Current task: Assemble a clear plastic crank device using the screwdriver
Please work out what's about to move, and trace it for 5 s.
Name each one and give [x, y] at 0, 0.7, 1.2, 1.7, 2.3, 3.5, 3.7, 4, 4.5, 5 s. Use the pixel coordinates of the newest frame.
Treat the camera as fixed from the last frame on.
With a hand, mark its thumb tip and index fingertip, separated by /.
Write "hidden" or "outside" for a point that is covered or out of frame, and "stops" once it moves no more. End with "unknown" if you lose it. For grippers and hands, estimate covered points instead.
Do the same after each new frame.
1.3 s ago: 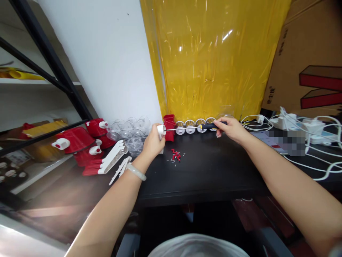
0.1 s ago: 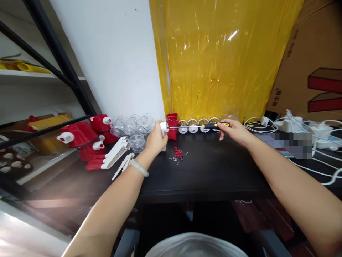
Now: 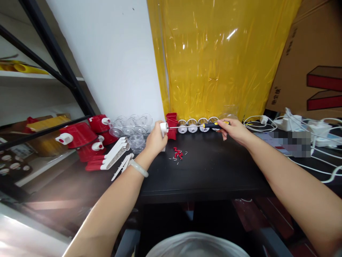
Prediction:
right hand: [217, 121]/[221, 129] [216, 125]/[219, 120] [216, 122]/[219, 132] [216, 121]/[218, 128] [216, 124]/[217, 124] [216, 128]/[218, 118] [216, 128]/[218, 122] [215, 125]/[218, 123] [217, 123]/[218, 129] [217, 124]/[217, 121]

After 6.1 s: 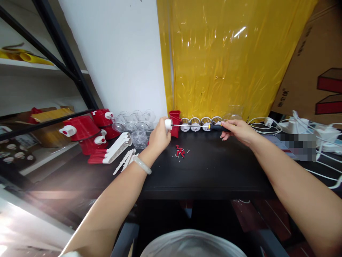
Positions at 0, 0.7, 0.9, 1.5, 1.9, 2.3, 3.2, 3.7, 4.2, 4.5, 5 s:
black and yellow screwdriver: [210, 127] [211, 129] [212, 128] [211, 124] [212, 125] [211, 126] [215, 122] [214, 126] [208, 138] [206, 140] [208, 137]
left hand: [169, 132]/[168, 121] [169, 132]/[169, 121] [170, 132]/[170, 121] [169, 132]/[168, 121] [169, 132]/[169, 121] [169, 132]/[169, 121] [169, 130]/[168, 119] [171, 131]/[170, 120] [172, 135]/[174, 123] [173, 135]/[175, 123] [171, 132]/[173, 121]
right hand: [220, 123]/[223, 130] [219, 124]/[220, 133] [220, 122]/[224, 131] [221, 127]/[223, 123] [219, 124]/[222, 123] [218, 124]/[221, 125] [223, 118]/[225, 121] [223, 118]/[226, 123] [214, 130]/[217, 132] [212, 131]/[215, 133] [215, 128]/[218, 130]

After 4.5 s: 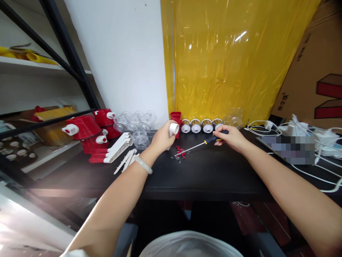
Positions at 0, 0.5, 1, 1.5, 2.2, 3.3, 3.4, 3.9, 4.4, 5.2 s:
black and yellow screwdriver: [207, 141] [209, 139] [219, 124] [219, 124] [219, 125] [219, 126] stops
left hand: [174, 136]/[176, 124] [172, 133]/[174, 122] [176, 127]/[168, 120] [179, 130]/[168, 121] [179, 131]/[170, 121] [178, 132]/[172, 123] [178, 132]/[172, 123] [176, 134]/[173, 126] stops
right hand: [213, 133]/[216, 135] [216, 130]/[219, 132] [229, 118]/[233, 122] [230, 117]/[233, 122] [229, 117]/[232, 123] [229, 118]/[234, 122] [228, 119]/[234, 122] stops

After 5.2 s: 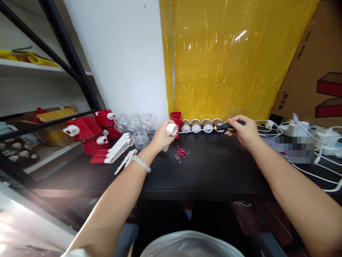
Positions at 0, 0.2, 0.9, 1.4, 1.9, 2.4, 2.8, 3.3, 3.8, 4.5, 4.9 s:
black and yellow screwdriver: [217, 128] [217, 128] [218, 127] [223, 122] [219, 126] [218, 126] [218, 126] [217, 126] [218, 126] [216, 126] [215, 127]
white plastic crank handle: [171, 132] [171, 132] [170, 132] [166, 128] [168, 129] [166, 128] stops
left hand: [177, 135]/[174, 127] [176, 135]/[174, 127] [177, 136]/[174, 126] [176, 131]/[164, 120] [177, 131]/[167, 121] [178, 132]/[164, 119] [178, 132]/[164, 119] [178, 132]/[164, 119] stops
right hand: [226, 120]/[231, 123] [226, 119]/[231, 123] [227, 119]/[232, 122] [235, 115]/[240, 120] [232, 118]/[236, 122] [231, 118]/[235, 122] [231, 118]/[234, 122] [230, 118]/[234, 123] [230, 118]/[234, 123] [228, 119]/[231, 123] [234, 123]/[231, 118]

